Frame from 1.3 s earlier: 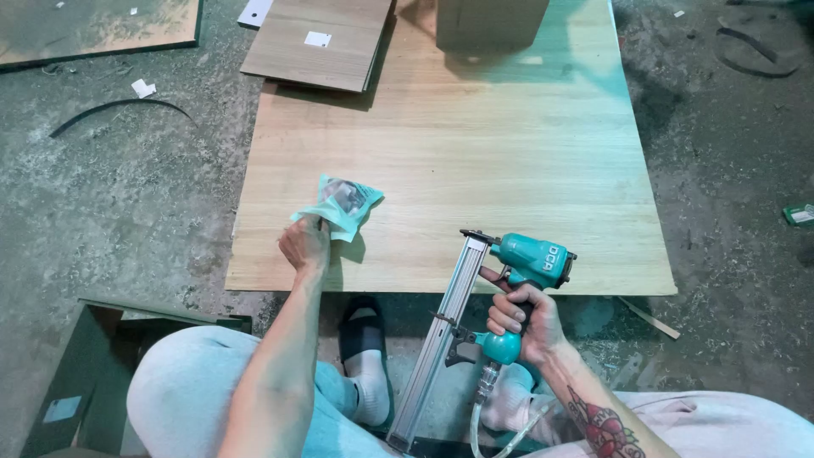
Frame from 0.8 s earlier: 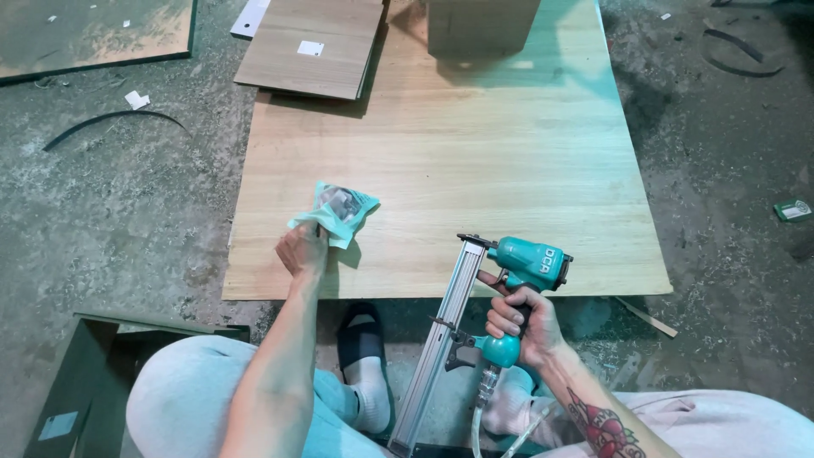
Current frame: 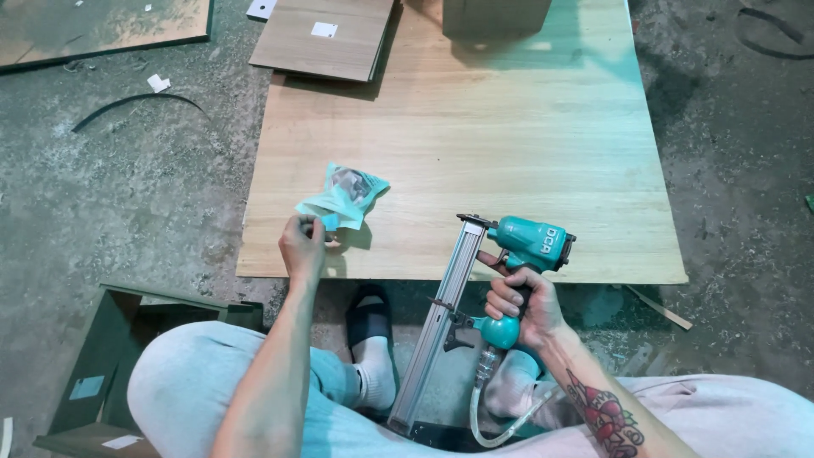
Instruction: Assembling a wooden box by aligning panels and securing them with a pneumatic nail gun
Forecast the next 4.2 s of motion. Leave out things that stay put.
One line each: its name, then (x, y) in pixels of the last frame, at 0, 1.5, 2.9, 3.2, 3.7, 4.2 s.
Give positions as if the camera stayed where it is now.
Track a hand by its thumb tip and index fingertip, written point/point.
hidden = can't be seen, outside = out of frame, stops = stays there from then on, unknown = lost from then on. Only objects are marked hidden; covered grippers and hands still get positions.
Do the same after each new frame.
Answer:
silver strip of nails: (320, 238) (464, 253) (461, 249) (462, 244) (467, 233) (470, 229)
left hand: (321, 224)/(319, 224) (466, 261)/(468, 254) (455, 258)/(454, 271) (455, 255)/(458, 260) (456, 262)/(467, 251) (370, 231)/(375, 217)
right hand: (510, 274)/(527, 286) (515, 270)/(529, 286) (510, 272)/(522, 283) (510, 272)/(521, 284) (511, 270)/(523, 282) (513, 271)/(507, 266)

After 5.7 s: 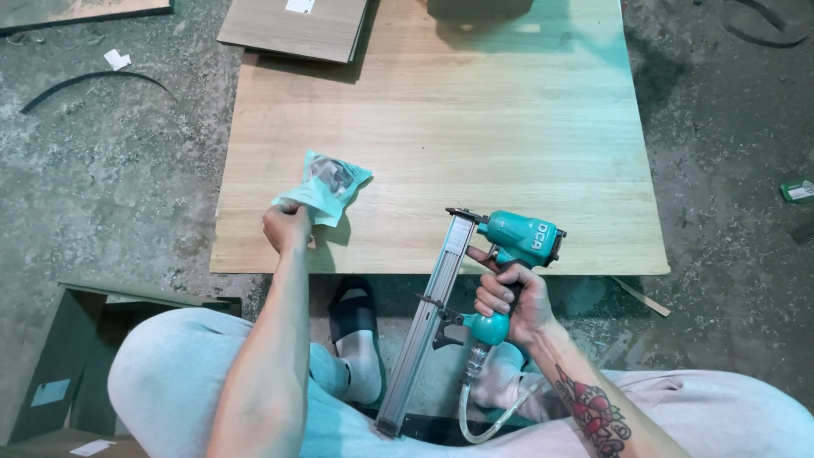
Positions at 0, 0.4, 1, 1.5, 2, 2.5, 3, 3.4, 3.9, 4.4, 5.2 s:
teal pneumatic nail gun: (495, 263) (495, 262) (503, 259) (509, 262) (504, 262) (506, 262) (505, 263) (504, 264) (503, 263) (504, 264) (545, 244)
silver strip of nails: (460, 232) (460, 230) (466, 227) (472, 229) (467, 230) (469, 228) (467, 230) (467, 229) (462, 231) (463, 231) (513, 206)
silver strip of nails: hidden hidden (433, 269) (455, 266) (453, 265) (455, 263) (455, 261) (456, 256) (456, 249) (472, 243) (497, 232)
left hand: (301, 212)/(301, 207) (292, 215)/(288, 213) (424, 285)/(424, 269) (460, 282)/(450, 265) (459, 281)/(448, 266) (451, 285)/(452, 265) (451, 282)/(451, 262) (449, 285)/(452, 258) (449, 267)/(464, 241) (450, 267)/(471, 241) (399, 329)/(423, 336)
right hand: (503, 274)/(515, 281) (504, 273)/(517, 282) (511, 270)/(525, 280) (515, 272)/(524, 279) (511, 275)/(514, 277) (513, 274)/(518, 278) (512, 276)/(521, 283) (513, 277)/(512, 278) (514, 278)/(501, 275) (512, 278)/(509, 282) (553, 254)/(521, 224)

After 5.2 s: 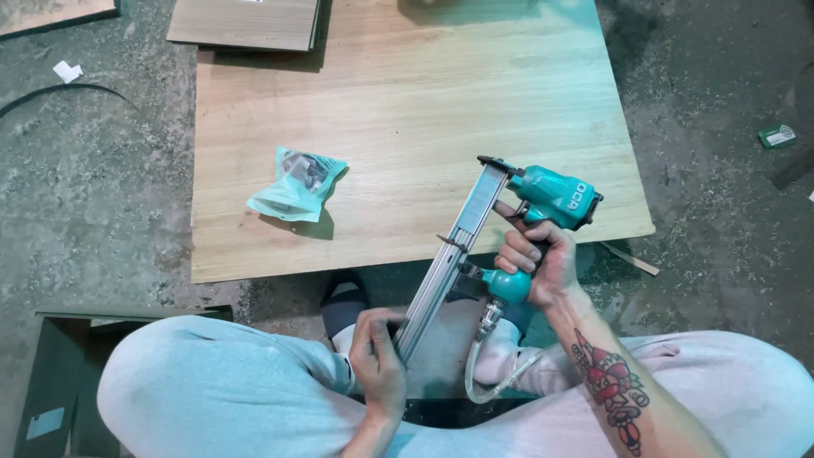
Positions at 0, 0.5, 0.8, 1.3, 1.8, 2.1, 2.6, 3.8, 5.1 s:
teal pneumatic nail gun: (521, 221) (487, 243) (513, 225) (500, 226) outside outside (668, 290) (596, 199) (596, 199)
teal plastic bag of nails: (296, 184) (296, 184) (296, 184) (296, 184) (296, 184) (296, 184) (296, 184) (403, 211) hidden
left hand: (380, 321)/(406, 325) (389, 271)/(422, 269) (387, 291)/(421, 280) (384, 273)/(404, 258) (425, 274)/(424, 274) (452, 286)/(447, 281) (423, 288)/(417, 279) (402, 216)/(384, 215) (158, 309)/(143, 324)
right hand: (530, 231)/(497, 203) (499, 253)/(477, 237) (525, 237)/(502, 214) (512, 236)/(504, 235) outside outside outside (522, 234)/(510, 151) unknown

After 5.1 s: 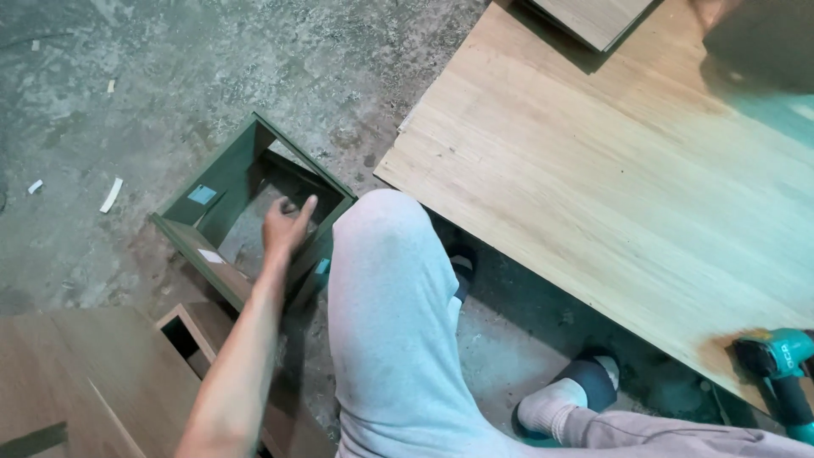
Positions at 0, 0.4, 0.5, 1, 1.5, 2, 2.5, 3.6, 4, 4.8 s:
open square wooden box frame: (254, 216) (238, 212) (229, 212) (257, 123) (760, 187) (686, 238) (627, 228) (633, 248) stops
square wood panel with white label: (591, 13) (591, 13) (591, 13) (591, 13) (591, 13) (591, 13) outside (690, 45) (646, 244) (638, 245)
left hand: (312, 200)/(285, 202) (312, 161)/(300, 168) (302, 162)/(288, 169) (267, 134)/(248, 104) (562, 271)/(592, 256) (556, 303)/(563, 296) (568, 25)/(549, 36) (569, 69)/(565, 54) (556, 241)/(548, 224) (552, 308)/(541, 230)

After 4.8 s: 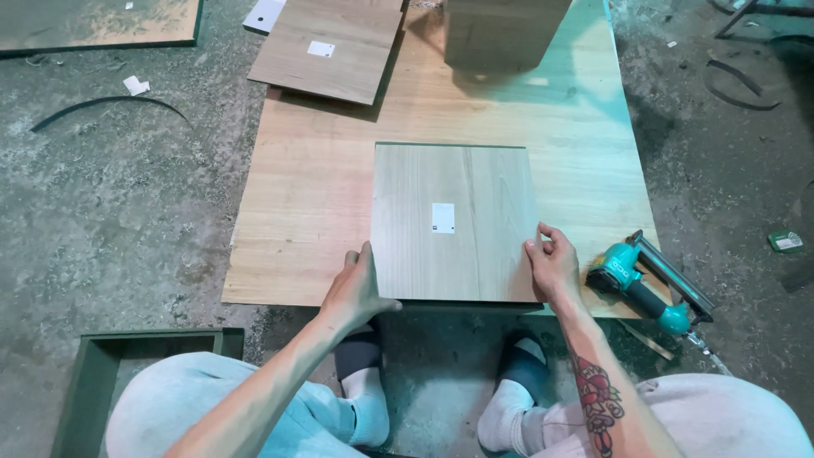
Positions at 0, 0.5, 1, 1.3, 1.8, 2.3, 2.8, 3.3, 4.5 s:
open square wooden box frame: (454, 232) (454, 232) (454, 232) (454, 232) (454, 232) (454, 232) (449, 218) (475, 228) (481, 240)
square wood panel with white label: (452, 221) (453, 219) (452, 214) (449, 214) (450, 210) (448, 209) (447, 208) (465, 213) (468, 220)
left hand: (403, 306)/(373, 246) (398, 305)/(368, 246) (398, 304)/(367, 246) (393, 293)/(363, 243) (371, 272)/(361, 258) (365, 273)/(358, 261) (370, 244)/(357, 234) (405, 206)/(398, 199) (412, 187)/(401, 176)
right hand: (529, 244)/(537, 227) (508, 244)/(536, 228) (505, 247)/(533, 227) (523, 245)/(536, 232) (527, 266)/(534, 253) (527, 269)/(535, 256) (531, 249)/(541, 244) (527, 193)/(551, 192) (532, 170)/(554, 175)

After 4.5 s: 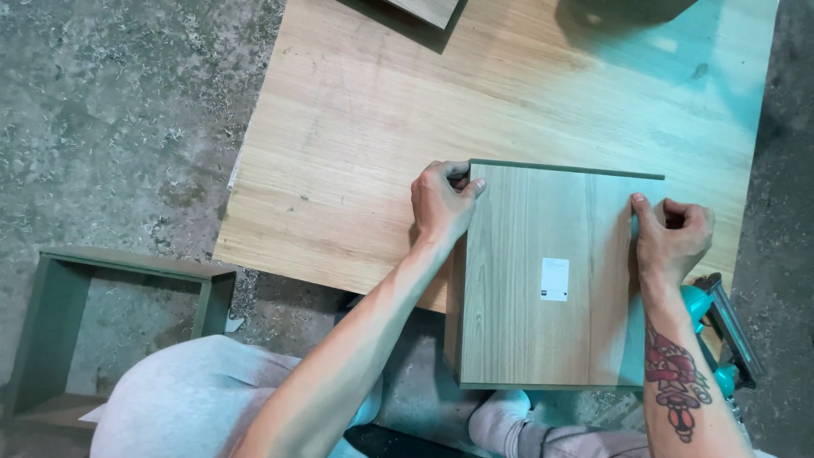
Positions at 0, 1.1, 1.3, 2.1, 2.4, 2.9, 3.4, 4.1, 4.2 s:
open square wooden box frame: (549, 280) (540, 296) (542, 300) (490, 252) (500, 258) (511, 259) (525, 274) stops
square wood panel with white label: (560, 276) (679, 320) (699, 327) (682, 343) (682, 348) (685, 344) (700, 354) stops
left hand: (478, 187)/(466, 165) (467, 184)/(467, 184) (464, 177)/(458, 179) (430, 149)/(407, 158) (444, 160)/(415, 159) (428, 157)/(416, 169) (451, 183)/(446, 183) (448, 177)/(438, 168) (449, 179)/(441, 168)

